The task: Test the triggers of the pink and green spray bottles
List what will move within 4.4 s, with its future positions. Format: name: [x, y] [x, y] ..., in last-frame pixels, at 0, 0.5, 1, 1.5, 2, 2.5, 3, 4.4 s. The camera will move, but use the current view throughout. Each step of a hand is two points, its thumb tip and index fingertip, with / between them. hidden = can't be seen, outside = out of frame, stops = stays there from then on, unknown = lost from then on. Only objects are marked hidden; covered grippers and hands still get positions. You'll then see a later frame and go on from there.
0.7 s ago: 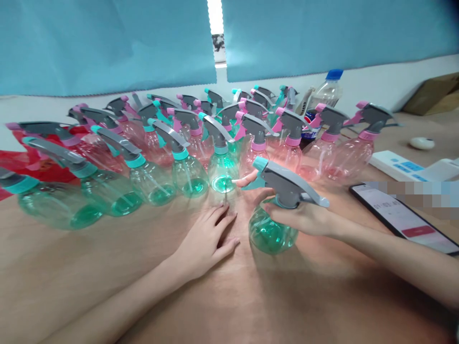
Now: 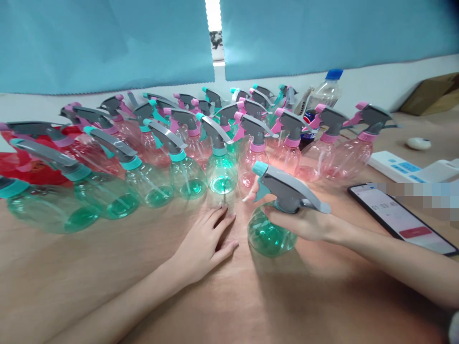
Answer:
green spray bottle with grey and teal trigger head: [275, 221] [275, 217] [273, 214] [272, 216] [273, 216] [275, 216] hidden [257, 224]
left hand: [236, 242]/[235, 216] [236, 240]/[235, 216] [235, 238]/[234, 215] [236, 239]/[235, 216] [236, 239]/[235, 216] [236, 239]/[236, 217] [235, 239]/[235, 216] [240, 256]/[239, 218]
right hand: [273, 210]/[258, 203] [269, 212]/[241, 193] [263, 210]/[234, 175] [266, 210]/[239, 183] [266, 210]/[241, 188] [272, 208]/[265, 209] unknown

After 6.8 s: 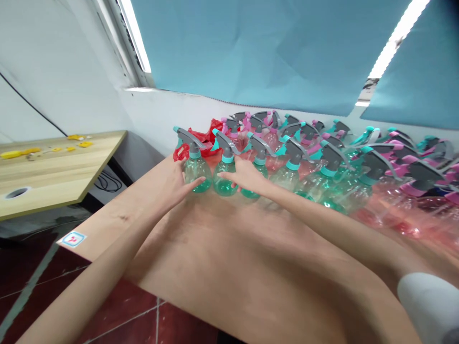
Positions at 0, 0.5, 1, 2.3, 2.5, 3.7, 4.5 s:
green spray bottle with grey and teal trigger head: [226, 172] [248, 202] [340, 238] [458, 253] [458, 252] outside outside
left hand: [204, 178]/[191, 157] [242, 228]/[228, 199] [337, 270]/[332, 218] [390, 268]/[395, 237] [366, 257]/[369, 238] [362, 254]/[359, 235] [361, 253]/[359, 236]
right hand: [217, 175]/[227, 165] [243, 214]/[253, 192] [350, 257]/[337, 218] [444, 239]/[441, 214] [453, 240]/[448, 215] outside [455, 240]/outside

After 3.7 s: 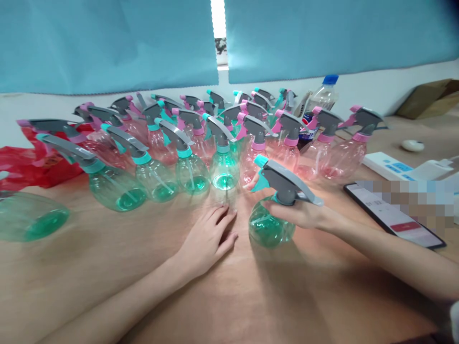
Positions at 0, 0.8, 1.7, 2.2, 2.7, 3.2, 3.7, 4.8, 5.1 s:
right hand: [264, 203]/[261, 199] [262, 202]/[254, 180] [261, 203]/[247, 177] [266, 202]/[256, 201] unknown

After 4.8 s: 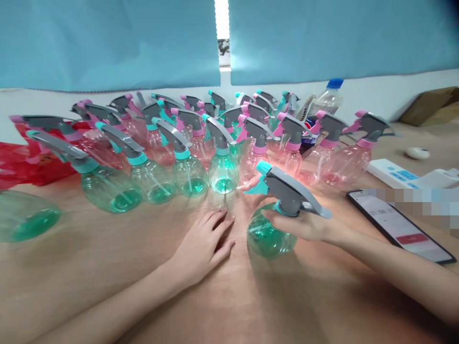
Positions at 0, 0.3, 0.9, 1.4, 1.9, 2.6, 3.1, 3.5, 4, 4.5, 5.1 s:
right hand: [272, 214]/[257, 208] [273, 213]/[263, 210] [273, 213]/[259, 207] [266, 214]/[240, 179] [267, 214]/[243, 183] [271, 214]/[257, 207] [271, 213]/[266, 210] [270, 213]/[247, 195] [266, 215]/[242, 183] [266, 214]/[242, 185] [268, 215]/[244, 192]

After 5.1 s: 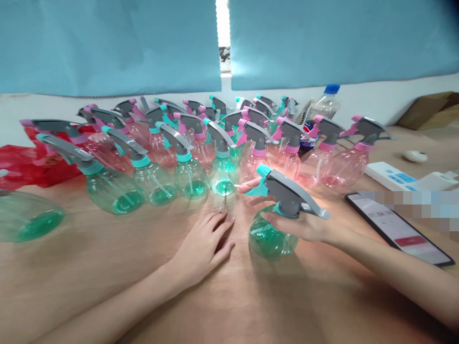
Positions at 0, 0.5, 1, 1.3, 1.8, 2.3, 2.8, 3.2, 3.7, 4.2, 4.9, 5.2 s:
green spray bottle with grey and teal trigger head: [276, 224] [277, 224] [276, 224] [276, 223] [269, 228] [161, 255] [32, 262] [52, 220] [63, 207] [59, 197] stops
green spray bottle with grey and teal trigger head: [109, 184] [109, 184] [109, 184] [109, 184] [109, 184] [109, 184] [109, 184] [109, 184] [111, 195] [118, 196] [200, 238] [255, 237]
left hand: [231, 241]/[235, 222] [232, 241]/[236, 222] [232, 241]/[236, 222] [232, 241]/[235, 222] [237, 250]/[240, 222] [175, 279]/[158, 232] [35, 274]/[13, 244] [53, 226]/[32, 212] [66, 209]/[43, 197] [58, 210]/[20, 189] [213, 277]/[196, 221] [263, 285]/[245, 218]
right hand: [267, 215]/[244, 193] [272, 215]/[266, 215] [268, 215]/[244, 190] [265, 214]/[242, 189] [255, 210]/[252, 215] [123, 245]/[136, 233] outside/[13, 231] [79, 210]/[104, 179] [75, 206]/[95, 187] [81, 210]/[113, 181] [177, 275]/[184, 231] [241, 258]/[243, 209]

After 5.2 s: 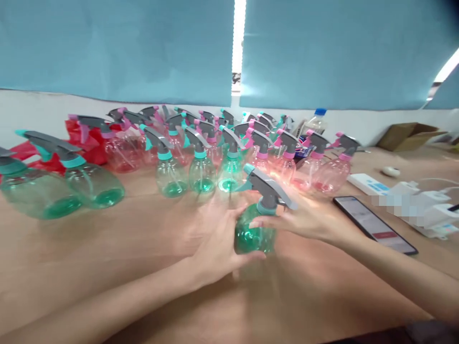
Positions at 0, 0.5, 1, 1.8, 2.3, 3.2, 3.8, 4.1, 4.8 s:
green spray bottle with grey and teal trigger head: [258, 223] [279, 219] [278, 216] [277, 209] stops
left hand: [264, 261]/[250, 207] [277, 253]/[267, 203] [246, 238]/[245, 212] unknown
right hand: [249, 228]/[251, 194] [270, 198]/[262, 190] unknown

